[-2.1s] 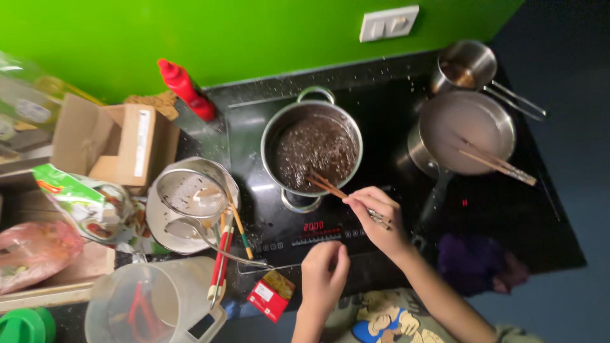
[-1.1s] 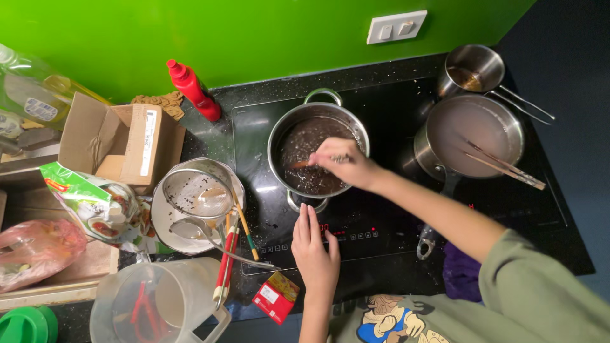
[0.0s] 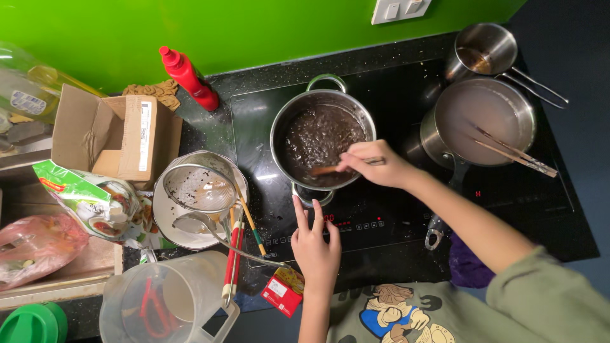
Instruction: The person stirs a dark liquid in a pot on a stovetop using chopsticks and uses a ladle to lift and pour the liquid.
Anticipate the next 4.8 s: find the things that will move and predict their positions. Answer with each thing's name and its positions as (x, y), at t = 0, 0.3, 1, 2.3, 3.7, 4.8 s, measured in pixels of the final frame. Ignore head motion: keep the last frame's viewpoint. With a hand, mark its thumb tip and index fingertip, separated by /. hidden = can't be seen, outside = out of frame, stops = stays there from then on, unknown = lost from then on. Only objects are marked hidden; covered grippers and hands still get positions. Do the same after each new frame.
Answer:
pair of brown wooden chopsticks with patterned ends: (347, 166) (384, 144) (362, 174) (376, 154) (367, 172) (360, 122)
right hand: (345, 159)/(342, 168) (390, 126)/(384, 140) (360, 179)/(355, 177) (379, 125)/(369, 150) (398, 157)/(393, 168) (360, 110)/(353, 116)

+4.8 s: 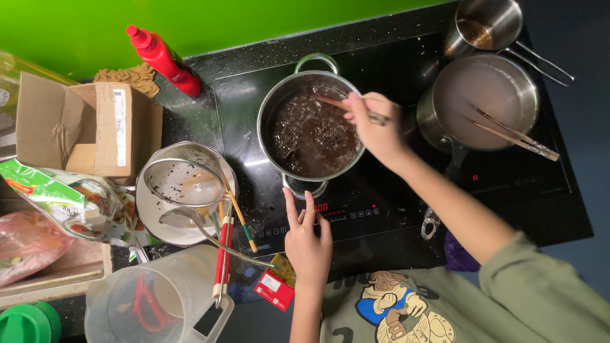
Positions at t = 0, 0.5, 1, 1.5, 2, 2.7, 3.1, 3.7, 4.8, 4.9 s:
pair of brown wooden chopsticks with patterned ends: (352, 110) (332, 159) (384, 136) (378, 139) (357, 139) (339, 136) (331, 132) (366, 129) (329, 150) (336, 158)
right hand: (352, 96)/(344, 103) (327, 151)/(324, 161) (388, 122)/(378, 133) (376, 143)/(369, 139) (353, 141)/(348, 142) (346, 125)/(339, 138) (335, 123)/(329, 137) (380, 112)/(363, 127) (321, 152)/(319, 156) (329, 161)/(329, 167)

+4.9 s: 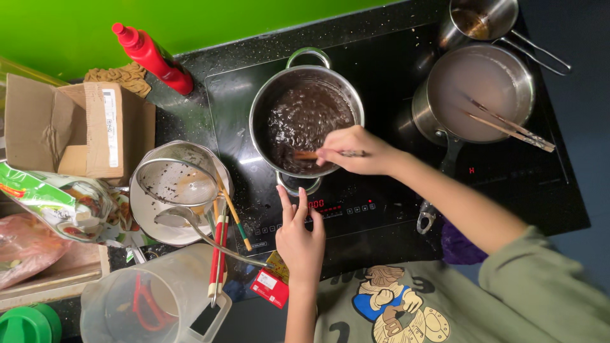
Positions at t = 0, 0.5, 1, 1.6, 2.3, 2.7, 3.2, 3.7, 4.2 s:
pair of brown wooden chopsticks with patterned ends: (329, 154) (365, 112) (315, 152) (359, 118) (369, 137) (332, 142) (368, 145) (382, 170) (383, 170)
right hand: (321, 157)/(322, 163) (354, 105)/(360, 118) (308, 154)/(310, 162) (347, 118)/(352, 124) (357, 130)/(360, 142) (326, 148)/(324, 148) (364, 132)/(362, 143) (380, 175)/(383, 171) (387, 171)/(387, 168)

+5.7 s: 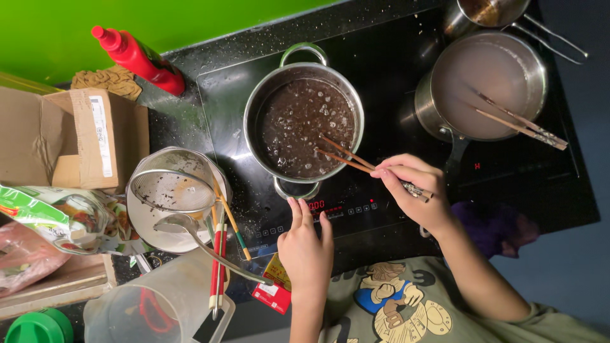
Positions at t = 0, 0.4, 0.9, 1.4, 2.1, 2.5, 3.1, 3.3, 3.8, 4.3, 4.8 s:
pair of brown wooden chopsticks with patterned ends: (375, 171) (378, 170) (378, 174) (380, 159) (366, 132) (339, 158) (396, 127) (371, 123) (333, 125) (318, 145) (345, 155)
left hand: (321, 215)/(300, 201) (320, 217)/(296, 198) (315, 213)/(297, 195) (311, 211)/(300, 196) stops
right hand: (383, 172)/(377, 171) (388, 172)/(381, 169) (388, 176)/(383, 172) (390, 157)/(384, 157) (363, 127)/(358, 131) (338, 165)/(333, 160) (400, 114)/(394, 120) (367, 124)/(367, 121) (330, 144)/(327, 133) (319, 169)/(316, 154) (347, 168)/(341, 157)

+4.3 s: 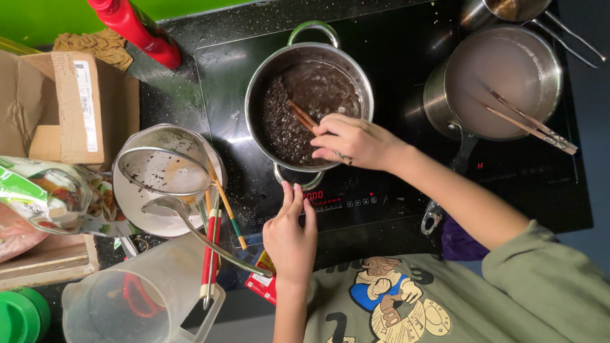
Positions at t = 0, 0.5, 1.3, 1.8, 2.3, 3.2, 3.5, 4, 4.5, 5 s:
pair of brown wooden chopsticks with patterned ends: (319, 132) (349, 144) (367, 133) (320, 153) (361, 136) (343, 161) (332, 165) (385, 146) (340, 113) (314, 127)
right hand: (319, 159)/(317, 143) (350, 158)/(345, 146) (365, 131)/(360, 136) (318, 163)/(318, 157) (361, 137)/(357, 139) (335, 159)/(339, 161) (324, 169)/(328, 169) (392, 137)/(385, 144) (334, 136)/(338, 126) (314, 162)/(320, 145)

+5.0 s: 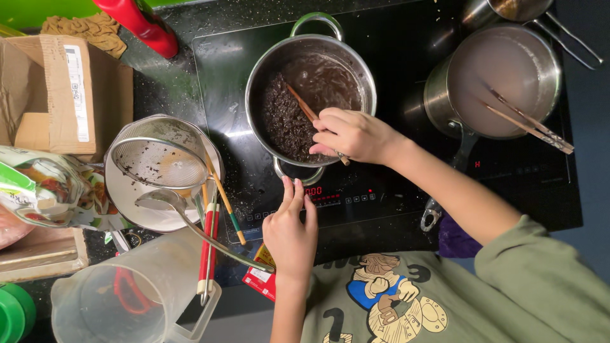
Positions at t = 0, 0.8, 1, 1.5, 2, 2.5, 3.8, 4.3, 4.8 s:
pair of brown wooden chopsticks with patterned ends: (315, 121) (349, 161) (388, 144) (357, 142) (326, 161) (381, 148) (377, 153) (338, 115) (319, 132)
right hand: (314, 156)/(321, 140) (362, 193)/(360, 174) (388, 157)/(384, 148) (349, 157)/(350, 147) (323, 191)/(324, 171) (377, 161)/(374, 154) (371, 167)/(369, 157) (327, 143)/(337, 128) (316, 167)/(326, 149)

